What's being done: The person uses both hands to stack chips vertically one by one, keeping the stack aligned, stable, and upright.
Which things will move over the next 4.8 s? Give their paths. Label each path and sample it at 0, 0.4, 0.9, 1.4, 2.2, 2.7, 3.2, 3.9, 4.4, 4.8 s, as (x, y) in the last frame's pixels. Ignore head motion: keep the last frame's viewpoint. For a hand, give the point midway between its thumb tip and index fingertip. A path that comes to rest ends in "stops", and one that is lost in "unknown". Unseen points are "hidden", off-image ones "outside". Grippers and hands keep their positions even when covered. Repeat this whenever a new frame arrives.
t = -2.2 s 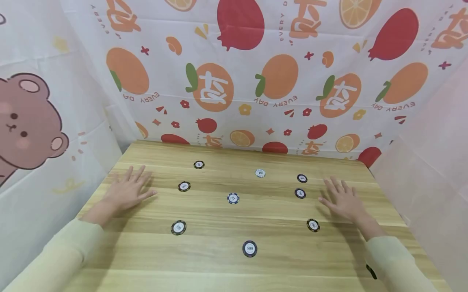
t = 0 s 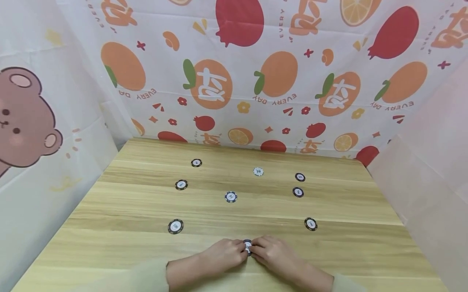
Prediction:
dark poker chip: (247, 247) (248, 247) (249, 240) (250, 231) (250, 227) (250, 226) (250, 225) (251, 223) stops
left hand: (230, 255) (231, 253) (232, 246) (233, 237) (236, 228) (238, 227) (238, 228) (239, 227) stops
right hand: (238, 253) (238, 253) (239, 248) (240, 239) (240, 232) (240, 231) (279, 220) (295, 225) stops

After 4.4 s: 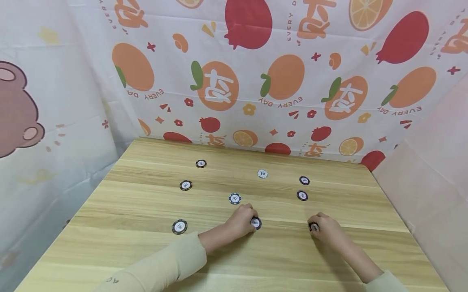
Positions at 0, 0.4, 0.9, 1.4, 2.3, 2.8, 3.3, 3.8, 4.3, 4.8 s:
black poker chip: (314, 227) (313, 227) (313, 226) (308, 224) (274, 225) (264, 224) (262, 225) (261, 224) stops
right hand: (298, 230) (299, 229) (297, 228) (290, 226) (256, 228) (247, 227) stops

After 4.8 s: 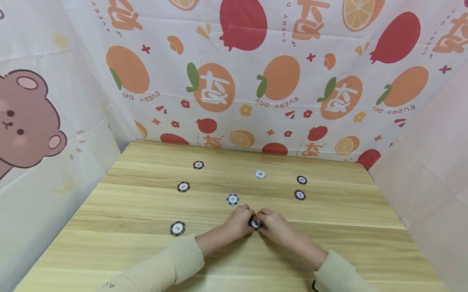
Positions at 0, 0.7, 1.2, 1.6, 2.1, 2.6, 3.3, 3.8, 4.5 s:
right hand: (244, 226) (244, 224) (244, 222) (257, 210) (284, 192) (284, 195) (284, 196) (284, 196) (284, 199)

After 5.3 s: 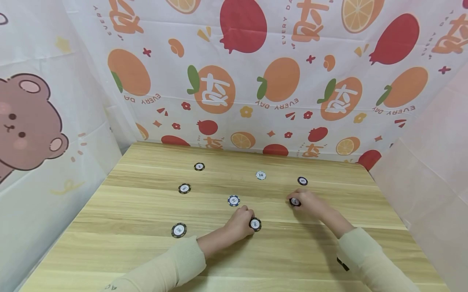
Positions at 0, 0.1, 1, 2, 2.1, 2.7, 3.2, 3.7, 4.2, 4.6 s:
dark purple poker chip: (295, 202) (293, 203) (276, 211) (262, 220) (262, 221) (258, 223) stops
right hand: (279, 205) (278, 205) (260, 215) (246, 225) stops

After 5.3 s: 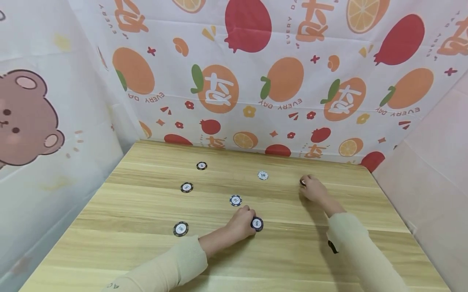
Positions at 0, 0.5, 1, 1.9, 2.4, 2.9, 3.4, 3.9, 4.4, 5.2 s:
dark purple poker chip: (303, 182) (303, 181) (302, 183) (302, 186) (303, 188) (302, 190) (302, 192) (298, 195) (297, 197) (291, 201)
right hand: (289, 184) (293, 182) (289, 184) (288, 188) (288, 191) (285, 191) (285, 194) (282, 198) (279, 201) (274, 205)

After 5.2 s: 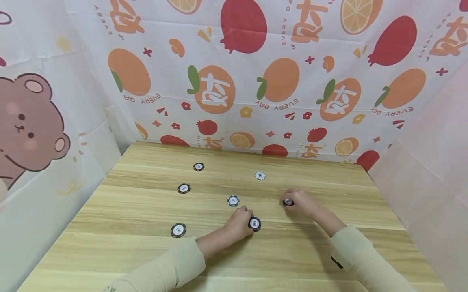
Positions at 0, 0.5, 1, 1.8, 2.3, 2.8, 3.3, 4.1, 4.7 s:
dark purple poker chip: (288, 201) (281, 207) (271, 213) (259, 220) (258, 222) (256, 223) stops
right hand: (271, 205) (263, 211) (253, 217) (243, 225) (241, 226) (241, 227) (247, 224) (245, 226) (243, 227)

